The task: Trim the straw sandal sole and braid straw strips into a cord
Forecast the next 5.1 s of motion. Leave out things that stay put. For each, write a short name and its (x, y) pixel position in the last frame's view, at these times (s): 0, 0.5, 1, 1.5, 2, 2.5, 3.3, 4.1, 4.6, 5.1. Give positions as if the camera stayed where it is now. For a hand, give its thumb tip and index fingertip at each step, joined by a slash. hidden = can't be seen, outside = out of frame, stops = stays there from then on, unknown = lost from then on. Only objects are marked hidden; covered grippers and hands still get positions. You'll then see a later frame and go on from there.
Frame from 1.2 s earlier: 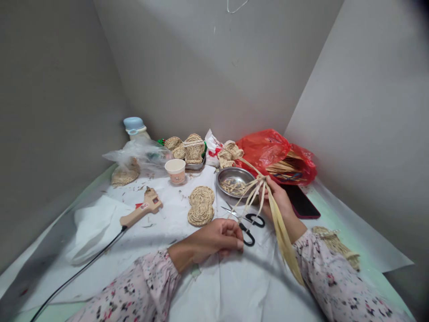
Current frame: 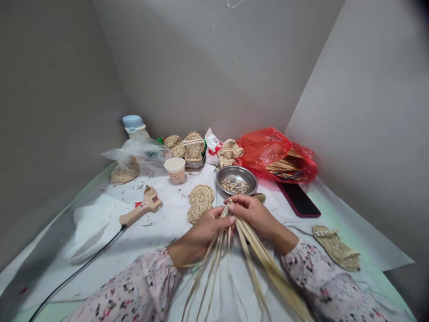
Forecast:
bunch of split straw strips: (238, 231) (238, 232) (235, 231) (234, 232) (235, 232) (234, 232) (235, 231) (245, 216) (264, 203) (252, 212)
left hand: (240, 220)/(238, 216) (238, 214)/(234, 218) (234, 214)/(230, 219) (235, 213)/(229, 221) (236, 213)/(228, 222) (233, 215)/(230, 218) (237, 222)/(234, 220) (242, 240)/(241, 237) (245, 255)/(244, 251) (244, 274)/(247, 270)
right hand: (230, 207)/(226, 205) (230, 208)/(224, 205) (234, 217)/(223, 205) (235, 218)/(225, 208) (231, 217)/(223, 204) (229, 217)/(224, 208) (229, 208)/(228, 206) (243, 191)/(242, 189) unknown

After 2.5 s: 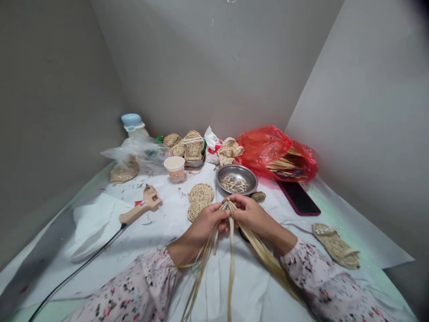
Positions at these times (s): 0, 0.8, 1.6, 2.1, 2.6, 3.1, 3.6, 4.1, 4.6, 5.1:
bunch of split straw strips: (233, 230) (235, 229) (245, 214) (263, 201) (252, 211) (241, 219) (238, 224) (237, 224) (233, 222) (233, 223)
left hand: (233, 213)/(230, 216) (237, 221)/(234, 219) (242, 238)/(241, 235) (244, 253)/(244, 250) (244, 272)/(246, 268) (226, 207)/(241, 213) (236, 217)/(235, 214) (238, 215)/(232, 216) (235, 213)/(234, 216) (234, 209)/(232, 220)
right hand: (228, 215)/(223, 207) (228, 207)/(227, 205) (243, 189)/(241, 188) unknown

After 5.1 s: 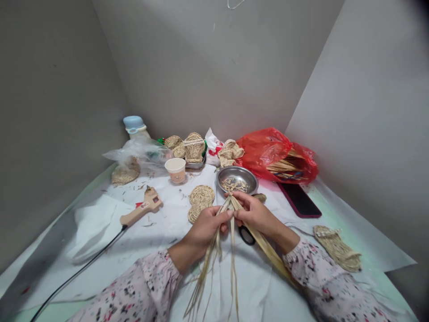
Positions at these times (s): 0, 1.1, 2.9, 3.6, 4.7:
bunch of split straw strips: (233, 224) (237, 226) (262, 200) (238, 226) (237, 226)
left hand: (235, 210)/(232, 221) (233, 215)/(230, 217) (242, 229)/(239, 229) (232, 208)/(237, 211) (236, 214)/(234, 211)
right hand: (235, 216)/(225, 196) (233, 210)/(227, 204) (262, 177)/(263, 186) (234, 203)/(229, 197) (235, 216)/(225, 201)

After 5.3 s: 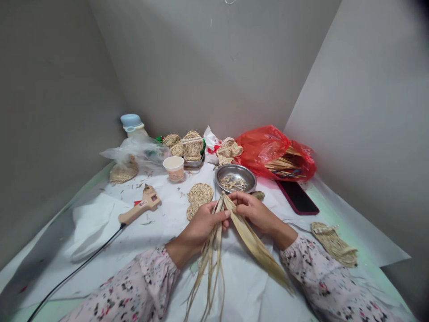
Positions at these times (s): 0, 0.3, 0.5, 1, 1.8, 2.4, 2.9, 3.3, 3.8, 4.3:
left hand: (233, 213)/(231, 211) (233, 212)/(231, 211) (233, 211)/(229, 213) (237, 216)/(232, 212) (233, 212)/(228, 216) (232, 210)/(226, 220) (231, 210)/(227, 219) (230, 209)/(226, 220) (228, 208)/(224, 214) (227, 206)/(226, 211)
right hand: (234, 214)/(224, 204) (233, 215)/(225, 206) (234, 214)/(228, 209) (231, 215)/(228, 210) (229, 214)/(226, 209) (228, 213)/(223, 214) (229, 213)/(224, 213) (228, 213)/(224, 215) (229, 210)/(226, 213) (230, 209)/(230, 211)

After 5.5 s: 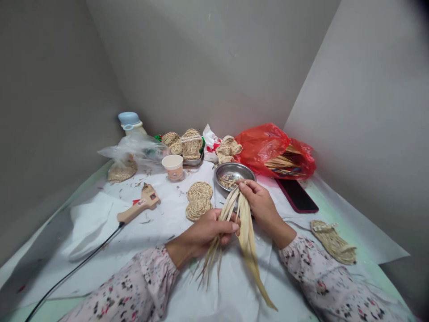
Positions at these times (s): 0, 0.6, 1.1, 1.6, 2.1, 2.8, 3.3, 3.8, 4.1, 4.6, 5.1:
bunch of split straw strips: (242, 217) (248, 208) (257, 197) (263, 197) (239, 224) (240, 224) (240, 224) (238, 226) stops
left hand: (239, 229)/(238, 227) (242, 243)/(238, 236) (243, 255)/(242, 246) (239, 230)/(246, 228) (228, 201)/(239, 210) (233, 217)/(233, 216) (234, 212)/(231, 216) (236, 213)/(232, 217) (234, 211)/(231, 220) (239, 218)/(235, 213) (236, 211)/(232, 214)
right hand: (241, 184)/(237, 185) (252, 176)/(249, 180) (262, 173)/(259, 178) (259, 172)/(257, 179) (234, 205)/(226, 198) (234, 210)/(223, 198) (240, 214)/(222, 197) (236, 214)/(223, 197) stops

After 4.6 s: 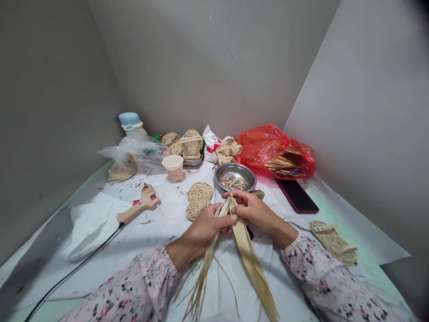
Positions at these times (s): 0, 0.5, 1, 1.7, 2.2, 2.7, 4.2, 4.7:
bunch of split straw strips: (237, 228) (235, 226) (235, 226) (235, 225) (237, 228) (238, 224) (259, 191) hidden
left hand: (239, 218)/(235, 214) (236, 212)/(233, 214) (235, 209)/(230, 216) (230, 209)/(228, 211) (233, 216)/(232, 214) (239, 223)/(234, 220) (241, 235)/(239, 234) (235, 235)/(245, 216)
right hand: (235, 214)/(223, 198) (234, 214)/(222, 198) (232, 214)/(223, 199) (232, 212)/(225, 203) (227, 203)/(225, 201) (232, 194)/(231, 191) (263, 172)/(263, 179) unknown

